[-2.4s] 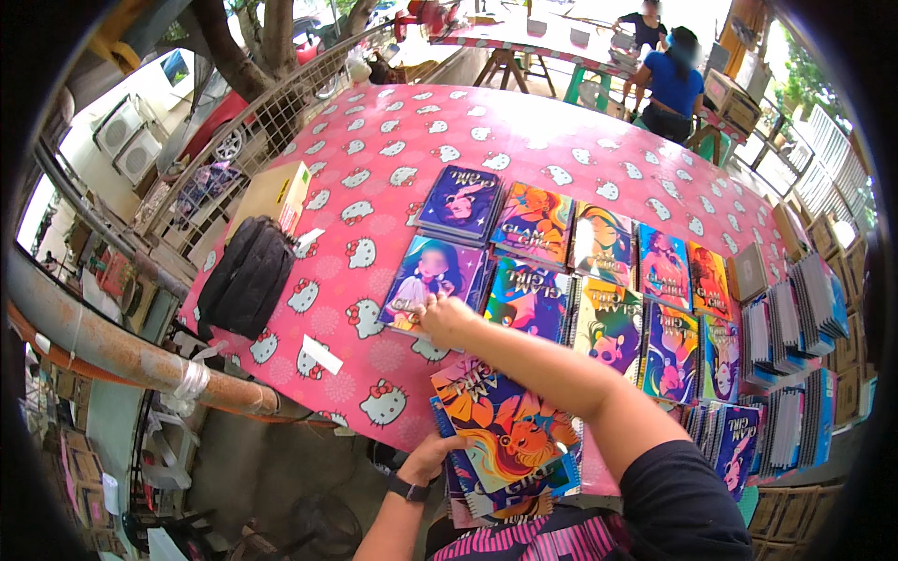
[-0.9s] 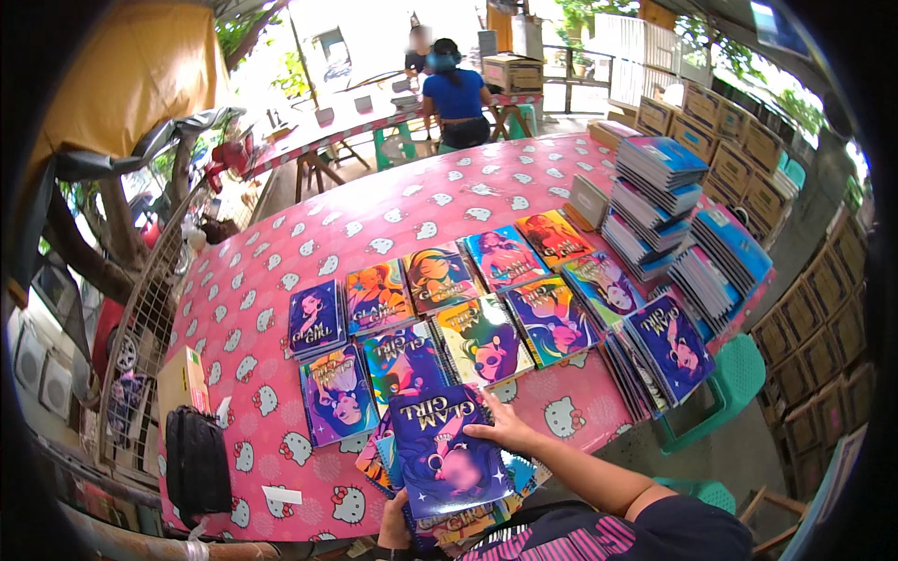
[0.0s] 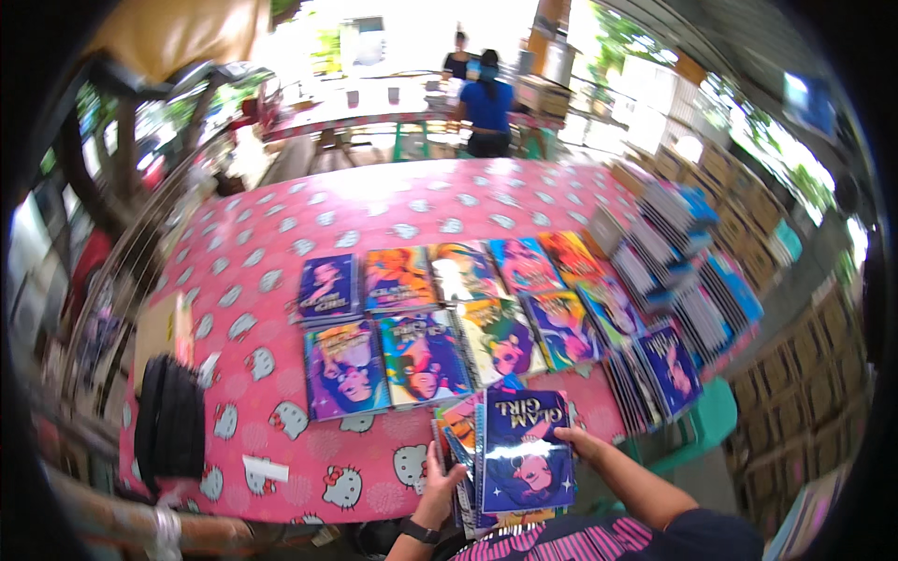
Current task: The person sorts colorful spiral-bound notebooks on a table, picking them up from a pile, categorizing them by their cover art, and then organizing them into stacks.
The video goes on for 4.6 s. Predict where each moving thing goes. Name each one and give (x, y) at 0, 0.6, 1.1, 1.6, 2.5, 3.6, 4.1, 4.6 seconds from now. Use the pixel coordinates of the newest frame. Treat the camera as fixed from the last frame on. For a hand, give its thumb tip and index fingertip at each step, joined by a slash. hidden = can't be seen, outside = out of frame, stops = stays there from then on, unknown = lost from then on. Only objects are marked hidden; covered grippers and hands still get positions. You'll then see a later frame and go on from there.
bunch of colorful spiral notebooks: (516, 452) (589, 404) (681, 370) (690, 353) (692, 345) stops
bunch of colorful spiral notebooks: hidden hidden hidden hidden hidden (527, 338) (487, 337) (464, 359)
red and orange spiral notebook: (572, 258) (572, 258) (572, 258) (572, 258) (572, 258) (571, 255) (564, 245) (459, 361)
left hand: (463, 462)/(437, 442) (538, 387)/(558, 390) (663, 327)/(658, 327) (647, 358)/(636, 333) (571, 359)/(566, 350) (505, 340)/(503, 327) (449, 322)/(458, 325) (437, 352)/(438, 340)
right hand: (550, 430)/(535, 431) (624, 393)/(610, 376) (700, 382)/(694, 380) (724, 358)/(730, 345) (703, 372)/(697, 355) (563, 282)/(565, 260) (566, 264)/(563, 263) (557, 373)/(557, 356)

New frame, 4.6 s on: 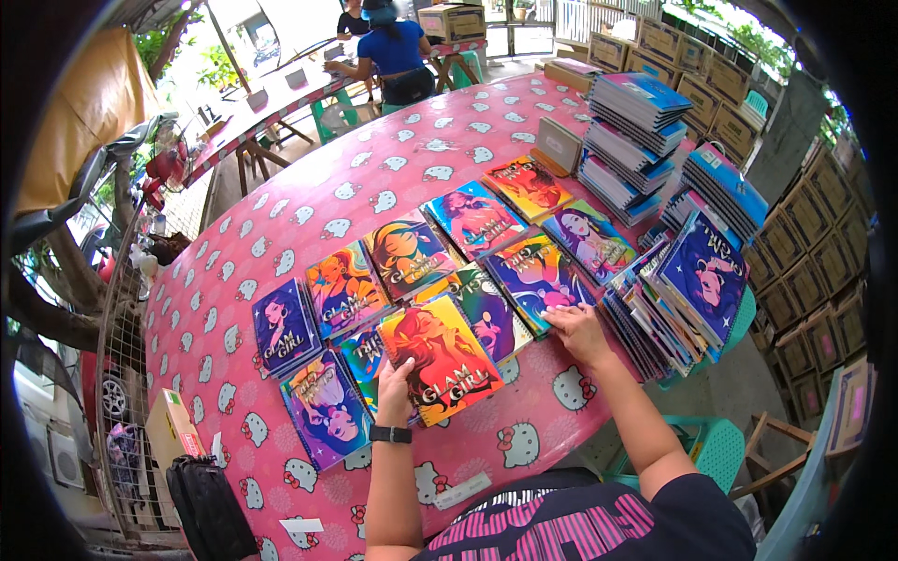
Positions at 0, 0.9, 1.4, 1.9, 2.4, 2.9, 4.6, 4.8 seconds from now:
bunch of colorful spiral notebooks: (443, 353) (442, 362) (418, 348) (391, 443) (421, 455) (467, 446) (418, 492) (406, 495)
blue and pink spiral notebook: (476, 219) (477, 216) (412, 333) (387, 444) hidden hidden hidden hidden
teal and navy spiral notebook: (390, 367) (390, 367) (390, 367) (390, 367) (390, 367) (390, 367) (397, 354) (415, 418)
left hand: (412, 357)/(409, 341) (416, 368)/(407, 356) (379, 353)/(380, 348) (367, 450)/(354, 441) (396, 459)/(382, 446) (452, 473)/(394, 466) (401, 504)/(390, 490) (376, 503)/(379, 489)
right hand: (552, 332)/(547, 312) (461, 253)/(470, 234) (424, 321)/(403, 299) (437, 362)/(415, 318) (440, 412)/(424, 400) (418, 265)/(417, 261) (415, 345)/(419, 313) (432, 404)/(422, 380)

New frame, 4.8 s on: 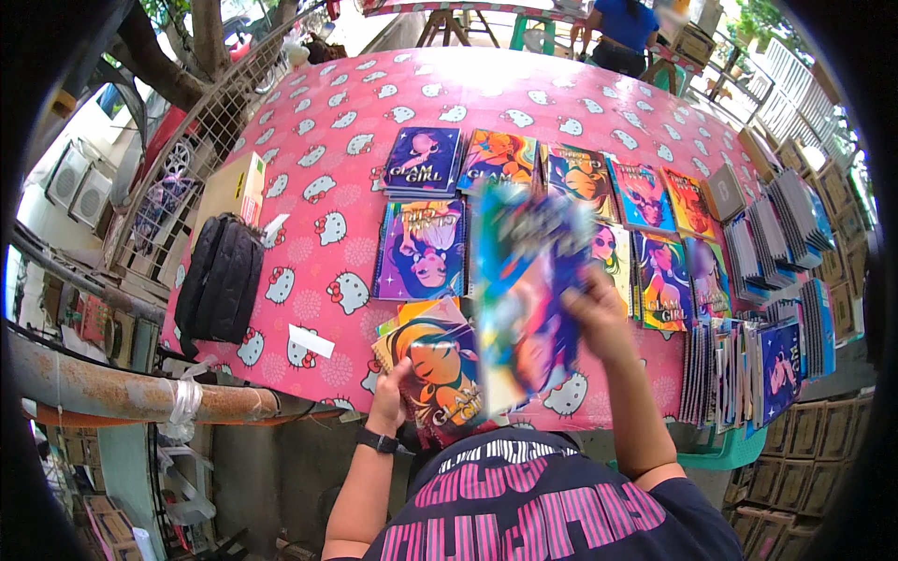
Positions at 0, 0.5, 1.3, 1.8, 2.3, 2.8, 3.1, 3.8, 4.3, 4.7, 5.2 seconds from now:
bunch of colorful spiral notebooks: (438, 372) (437, 373) (417, 373) (401, 403) (400, 380) (393, 399) (428, 364) (486, 347) (514, 343) (547, 350) (547, 334)
teal and navy spiral notebook: (530, 297) (444, 368) hidden hidden hidden hidden hidden hidden hidden hidden hidden
purple spiral notebook: (422, 250) (422, 250) (421, 244) (386, 358) (399, 380) hidden hidden hidden hidden hidden hidden
left hand: (406, 361)/(415, 351) (403, 378)/(393, 359) (389, 390)/(381, 375) (340, 397)/(354, 377) (378, 398)/(367, 384) (368, 408)/(364, 384) (397, 369)/(402, 342) (469, 335)/(442, 309) (487, 356)/(472, 310) (510, 374)/(501, 315) (512, 367)/(508, 325)
right hand: (555, 295)/(554, 271) (496, 202)/(502, 179) (425, 301)/(417, 268) (431, 374)/(406, 363) (419, 188)/(419, 181) (552, 260)/(549, 250) (689, 277)/(700, 272) (693, 269)/(696, 268) (558, 354)/(573, 308) (577, 385)/(612, 313) (568, 380)/(609, 328)

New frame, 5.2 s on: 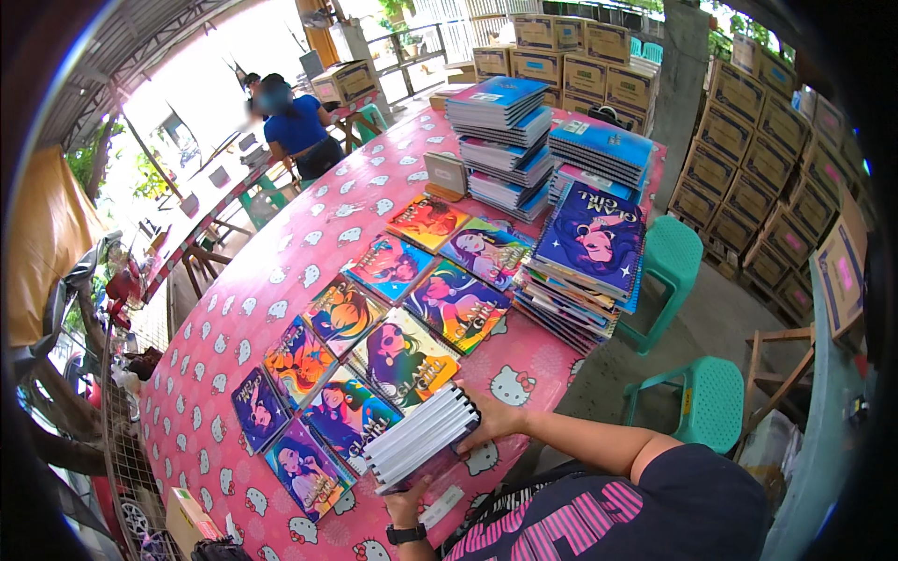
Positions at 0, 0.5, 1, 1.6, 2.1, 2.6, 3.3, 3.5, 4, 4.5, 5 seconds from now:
bunch of colorful spiral notebooks: (421, 438) (452, 390) (607, 126) (600, 135) stops
bunch of colorful spiral notebooks: hidden hidden hidden hidden hidden hidden (384, 335) (384, 342) (384, 348) (387, 408) (394, 422)
red and orange spiral notebook: (428, 222) (428, 222) (428, 222) (428, 222) (428, 222) (428, 222) (435, 225) (432, 225) (379, 282) (385, 403) hidden
left hand: (428, 476)/(397, 457) (391, 394)/(380, 358) (549, 118)/(544, 118) (524, 140)/(521, 155) (380, 356)/(385, 352) (421, 305)/(426, 301) (376, 348)/(367, 340) (374, 354)/(365, 347) (364, 346)/(366, 342) (374, 420)/(360, 414) (377, 438)/(366, 432)
right hand: (458, 453)/(443, 394) (550, 281)/(516, 278) (653, 106)/(648, 105) (670, 124)/(667, 114) (489, 263)/(498, 243) (487, 259)/(487, 231) (431, 250)/(432, 231) (447, 253)/(434, 237) (404, 308)/(395, 303) (474, 342)/(460, 328) (402, 303)/(388, 280)

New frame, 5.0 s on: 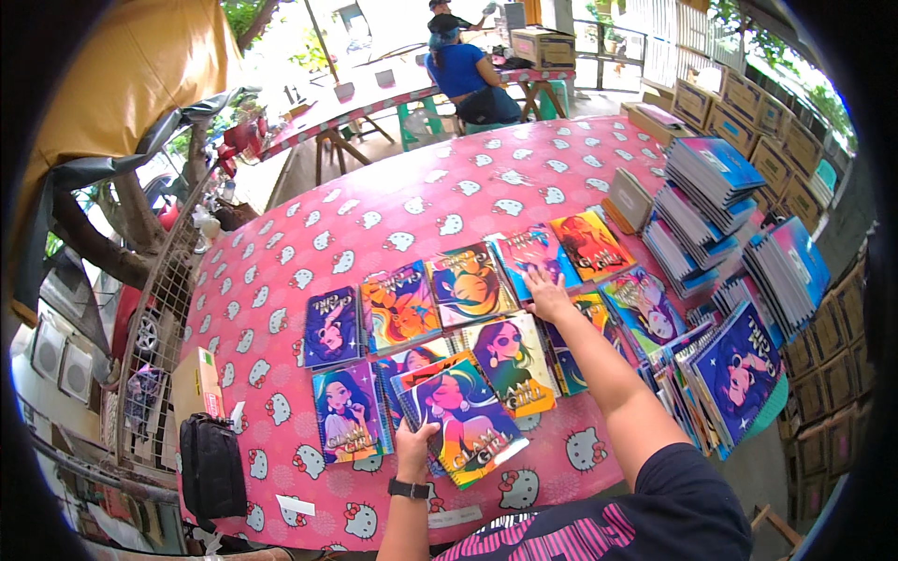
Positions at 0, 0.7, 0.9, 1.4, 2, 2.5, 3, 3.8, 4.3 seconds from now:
bunch of colorful spiral notebooks: (460, 418) (447, 459) (434, 471) (430, 484) (417, 500) (399, 528) (388, 517) (378, 535) (379, 527)
left hand: (436, 425)/(428, 412) (422, 452)/(411, 441) (403, 471)/(396, 460) (408, 489)/(393, 476) (390, 503)/(386, 493) (365, 530)/(357, 519) (357, 538)/(359, 527) (353, 552)/(348, 542) (363, 549)/(346, 538)
right hand: (527, 304)/(526, 274) (511, 415)/(509, 381) (530, 404)/(524, 389) (459, 325)/(459, 295) (433, 465)/(420, 447) (430, 494)/(414, 485) (408, 331)/(403, 323) (384, 480)/(373, 474) (354, 352)/(352, 342)

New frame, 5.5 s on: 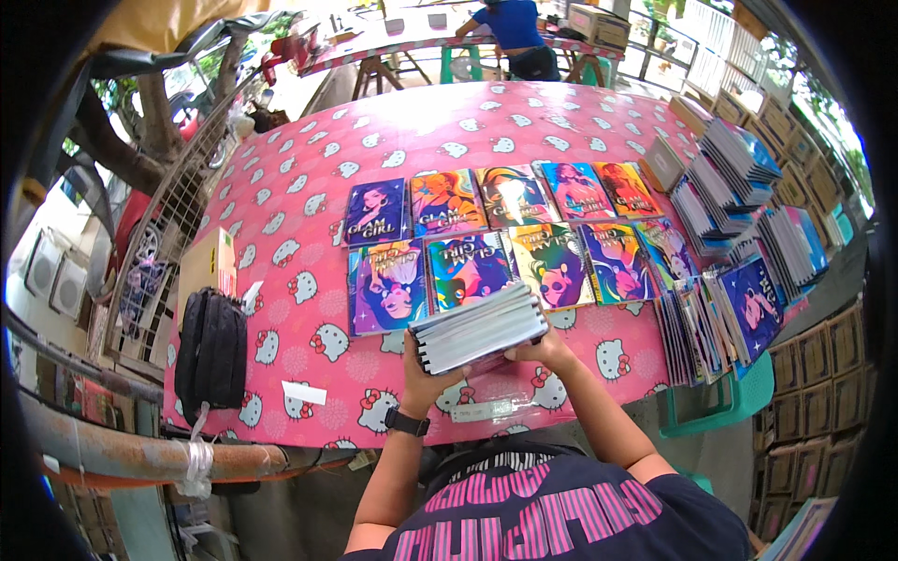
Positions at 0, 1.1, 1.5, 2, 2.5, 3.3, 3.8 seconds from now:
bunch of colorful spiral notebooks: (480, 331) (746, 296) (828, 223) (816, 226) stops
bunch of colorful spiral notebooks: hidden hidden hidden hidden hidden (539, 260) (520, 272)
left hand: (467, 371)/(429, 325) (737, 291)/(755, 286) (815, 242)/(830, 225) (702, 200)/(698, 181) (531, 290)/(531, 283) (523, 248)/(515, 240) (502, 271)/(497, 257)
right hand: (507, 362)/(517, 287) (806, 306)/(775, 271) (848, 238)/(839, 214) (819, 312)/(819, 289) (653, 252)/(657, 250) (622, 211)/(622, 202) (592, 308)/(596, 272)

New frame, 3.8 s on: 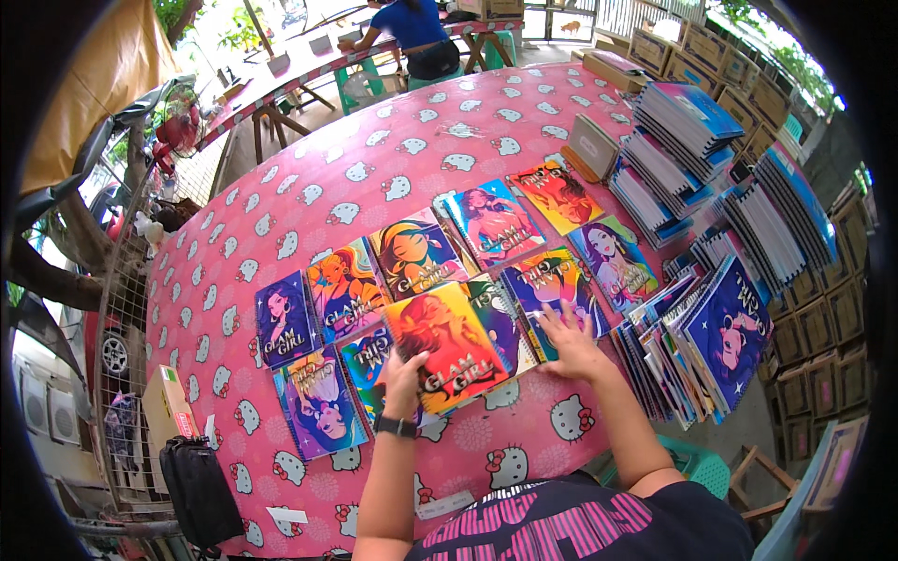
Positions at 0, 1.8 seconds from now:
bunch of colorful spiral notebooks: (446, 346) (416, 406)
left hand: (425, 354)/(417, 335) (393, 415)/(388, 403)
right hand: (537, 361)/(533, 319) (488, 250)/(485, 244)

